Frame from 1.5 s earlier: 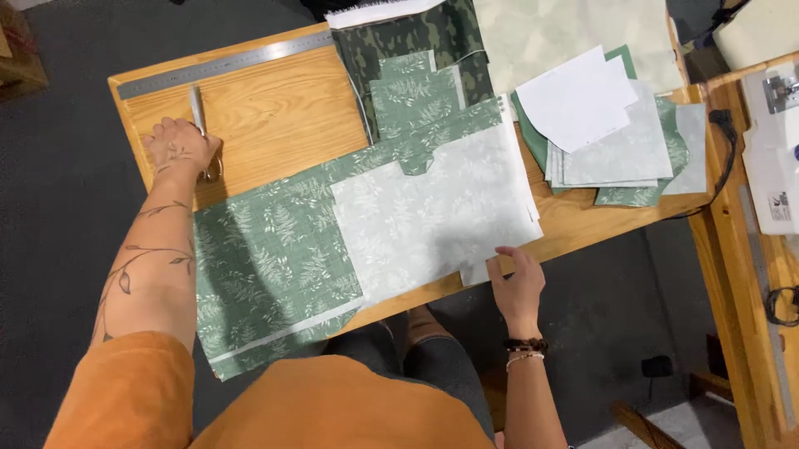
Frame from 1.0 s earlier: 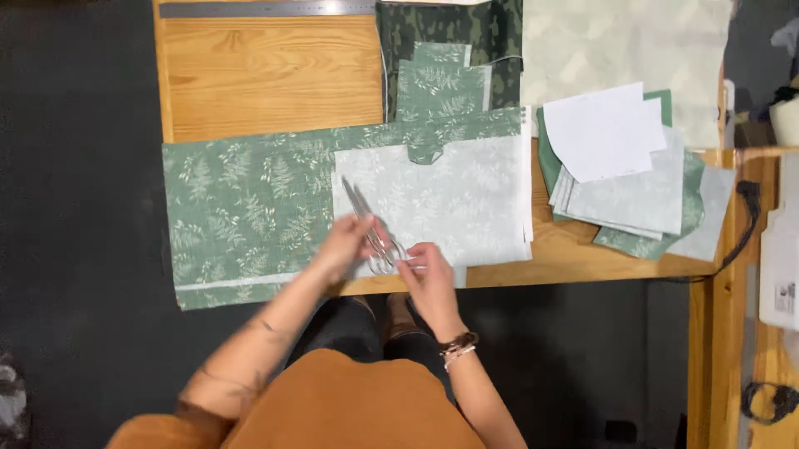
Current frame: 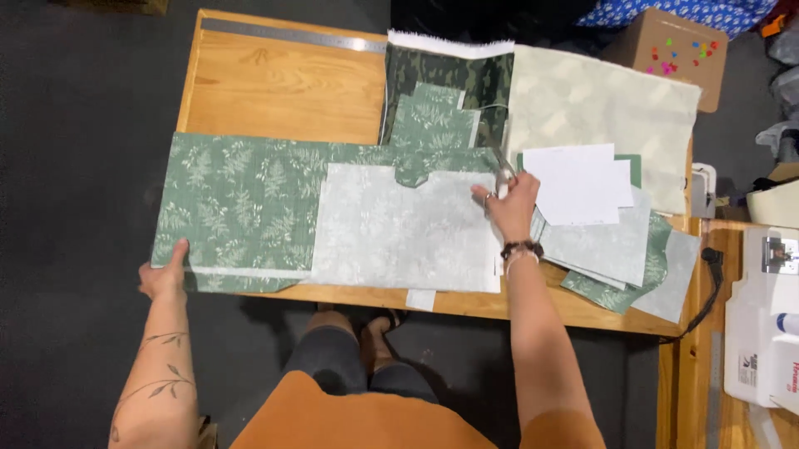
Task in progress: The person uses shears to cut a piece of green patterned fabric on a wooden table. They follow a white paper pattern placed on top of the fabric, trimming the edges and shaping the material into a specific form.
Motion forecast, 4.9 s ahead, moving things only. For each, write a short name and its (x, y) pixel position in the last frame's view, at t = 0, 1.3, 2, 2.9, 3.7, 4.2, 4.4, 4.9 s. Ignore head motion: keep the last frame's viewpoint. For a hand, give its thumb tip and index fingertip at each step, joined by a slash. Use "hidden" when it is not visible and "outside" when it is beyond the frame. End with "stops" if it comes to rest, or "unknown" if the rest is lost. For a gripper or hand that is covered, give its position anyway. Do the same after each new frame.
silver metal shears: (503, 172) (457, 238) (435, 276) (416, 274) (443, 296) (327, 369) (323, 343) (320, 324)
folded green fern-print fabric with white side: (327, 217) (368, 118) (370, 148) (363, 162) (358, 160) (354, 180) stops
right hand: (471, 189)/(508, 187) (444, 252)/(465, 244) (427, 296)/(449, 295) (398, 299)/(407, 305) (416, 306)/(425, 319) (301, 406)/(322, 393) (303, 362)/(311, 375) (297, 347)/(308, 361)

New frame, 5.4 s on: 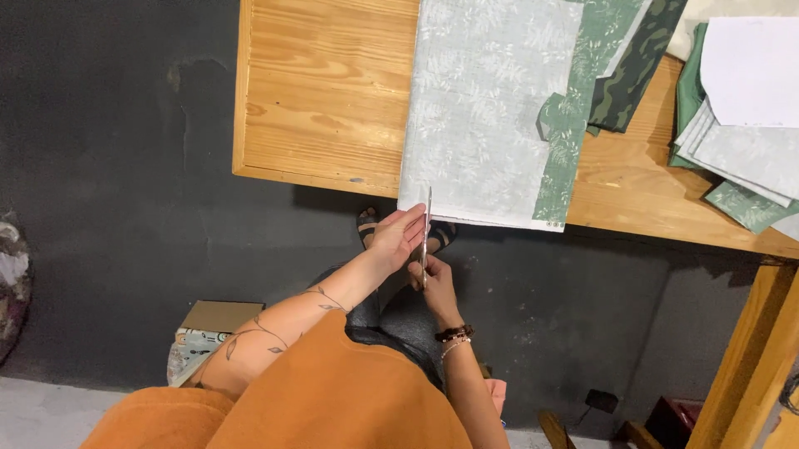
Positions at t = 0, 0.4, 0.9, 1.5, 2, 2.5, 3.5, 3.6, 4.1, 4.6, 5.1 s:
silver metal shears: (426, 237) (428, 236) (429, 218) (426, 220) (427, 213) (427, 203) (461, 190) (461, 187) (458, 187) (464, 191) (455, 191)
folded green fern-print fabric with white side: (502, 52) (501, 52) (500, 54) (502, 56) (500, 48) (499, 42) (499, 9) (497, 6) (505, 21) stops
left hand: (428, 205)/(411, 213) (426, 204)/(408, 212) (427, 204)/(413, 209) (424, 206)/(412, 210) (424, 203)/(413, 206) (422, 206)/(410, 207) (425, 181)/(428, 191) (425, 183)/(428, 191) (425, 187)/(425, 198) (428, 188)/(430, 198) (428, 189)/(431, 194)
right hand: (404, 259)/(416, 277) (407, 258)/(414, 274) (408, 236)/(417, 258) (406, 238)/(415, 262) (411, 233)/(413, 253) (413, 220)/(414, 243) (476, 210)/(502, 212) (475, 206)/(502, 205) (476, 203)/(496, 203) (478, 210)/(506, 200) (466, 209)/(496, 201)

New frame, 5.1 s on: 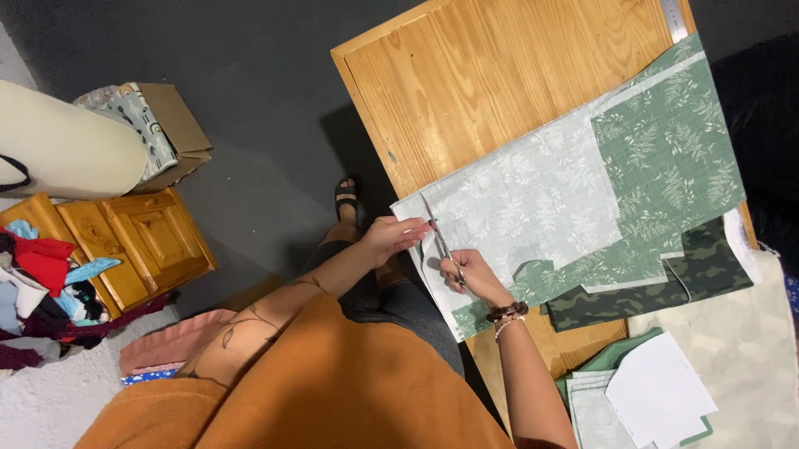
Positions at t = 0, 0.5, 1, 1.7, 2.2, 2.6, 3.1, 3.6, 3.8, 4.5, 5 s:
silver metal shears: (441, 241) (441, 239) (438, 240) (439, 241) (439, 241) (437, 244) (421, 242) (400, 210) (395, 209) (386, 216) (387, 214)
folded green fern-print fabric with white side: (587, 192) (586, 191) (586, 190) (585, 191) (585, 191) (586, 194) (616, 194) (616, 194) (616, 194) (539, 225) (549, 211)
left hand: (428, 220)/(423, 225) (425, 220)/(418, 225) (426, 221)/(422, 226) (426, 223)/(419, 227) (424, 223)/(417, 227) (424, 224)/(418, 229) (395, 211)/(378, 211) (388, 145)/(389, 144) (429, 166)/(426, 171) (468, 197)/(482, 201) (416, 194)/(412, 193)
right hand: (433, 259)/(454, 277) (438, 257)/(450, 279) (430, 258)/(446, 280) (435, 259)/(449, 280) (435, 259)/(449, 279) (429, 263)/(444, 284) (400, 255)/(411, 280) (360, 203)/(378, 243) (358, 191)/(360, 231) (364, 209)/(357, 231) (363, 206)/(353, 227)

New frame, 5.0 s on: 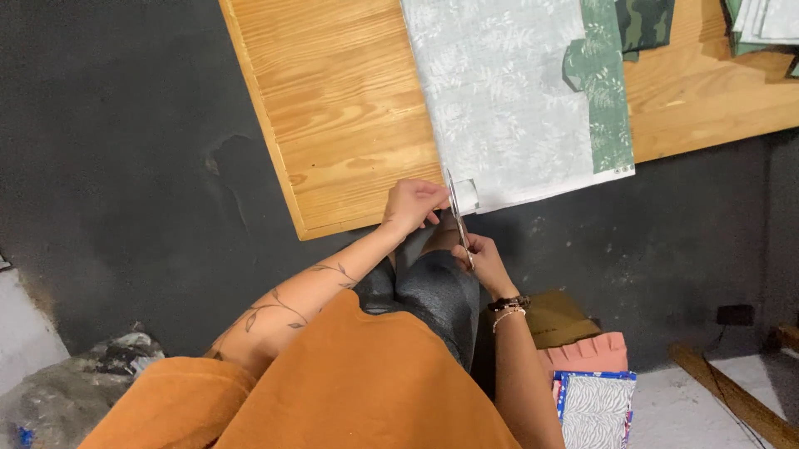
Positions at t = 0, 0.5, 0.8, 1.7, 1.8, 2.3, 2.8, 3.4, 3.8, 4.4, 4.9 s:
silver metal shears: (459, 221) (461, 220) (460, 215) (454, 210) (454, 206) (453, 202) (451, 197) (451, 186) (449, 178) (445, 162) (444, 159)
folded green fern-print fabric with white side: (514, 62) (513, 62) (507, 58) (502, 50) (500, 50) (498, 47) stops
right hand: (446, 244)/(465, 258) (446, 243)/(466, 256) (445, 239)/(466, 252) (439, 233)/(458, 248) (437, 230)/(457, 246) (436, 225)/(454, 244) (434, 220)/(453, 239) (434, 208)/(454, 229) (431, 202)/(453, 223) (429, 182)/(448, 204) (426, 177)/(447, 204)

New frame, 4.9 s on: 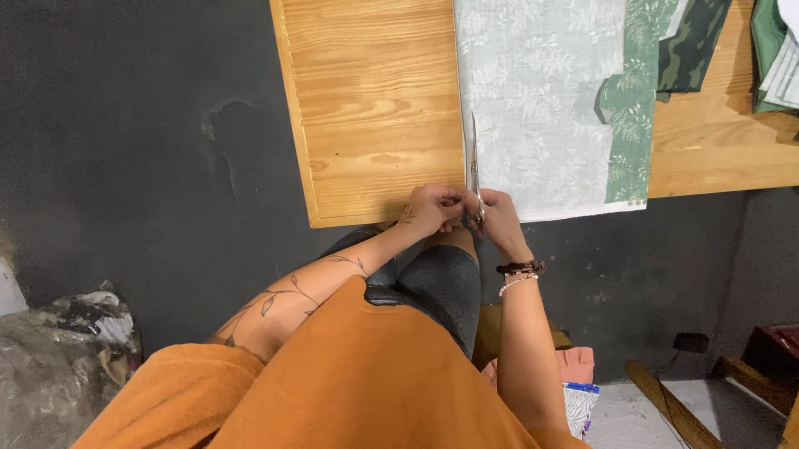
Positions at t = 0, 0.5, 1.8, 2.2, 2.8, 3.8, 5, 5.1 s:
silver metal shears: (476, 172) (476, 174) (454, 163) (453, 160) (479, 161) (455, 163) (436, 137) (440, 139)
folded green fern-print fabric with white side: (556, 67) (556, 67) outside stops
left hand: (463, 205)/(464, 198) (463, 206)/(461, 194) (351, 154)/(359, 152) (435, 133)/(440, 133) (455, 36)/(478, 28) (409, 15)/outside (493, 150)/(488, 175) (508, 131)/(484, 175)
right hand: (456, 187)/(471, 216) (461, 187)/(471, 216) (414, 159)/(420, 199) (414, 150)/(420, 190) (456, 178)/(474, 206) (428, 164)/(428, 197) (411, 111)/(395, 156) (410, 112)/(396, 156)

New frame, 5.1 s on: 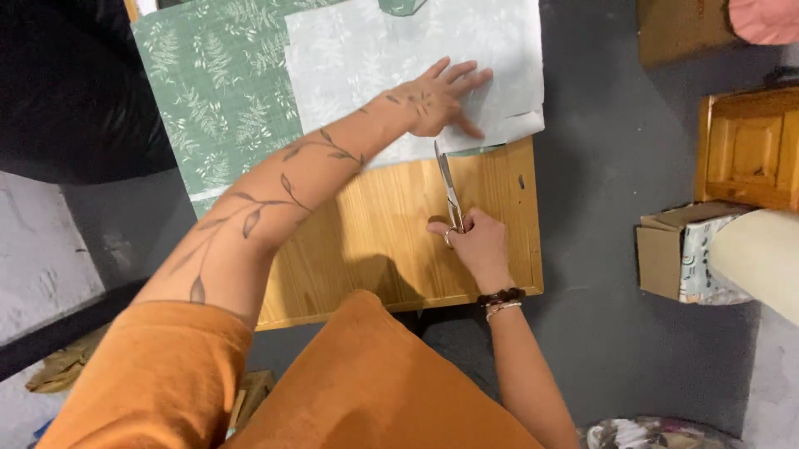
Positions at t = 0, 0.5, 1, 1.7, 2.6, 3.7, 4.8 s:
silver metal shears: (451, 193) (455, 203) (448, 200) (450, 194) (446, 186) (447, 175) (471, 155)
left hand: (437, 116)/(483, 135) (412, 163)/(480, 131) (412, 171)/(485, 118) (412, 166)/(485, 114) (400, 209)/(399, 186) (403, 205)/(402, 191) (418, 138)/(420, 131)
right hand: (427, 225)/(470, 237) (441, 218)/(467, 236) (440, 227)/(455, 239) (437, 214)/(452, 233) (431, 204)/(447, 224) (440, 193)/(445, 214) (468, 174)/(481, 208)

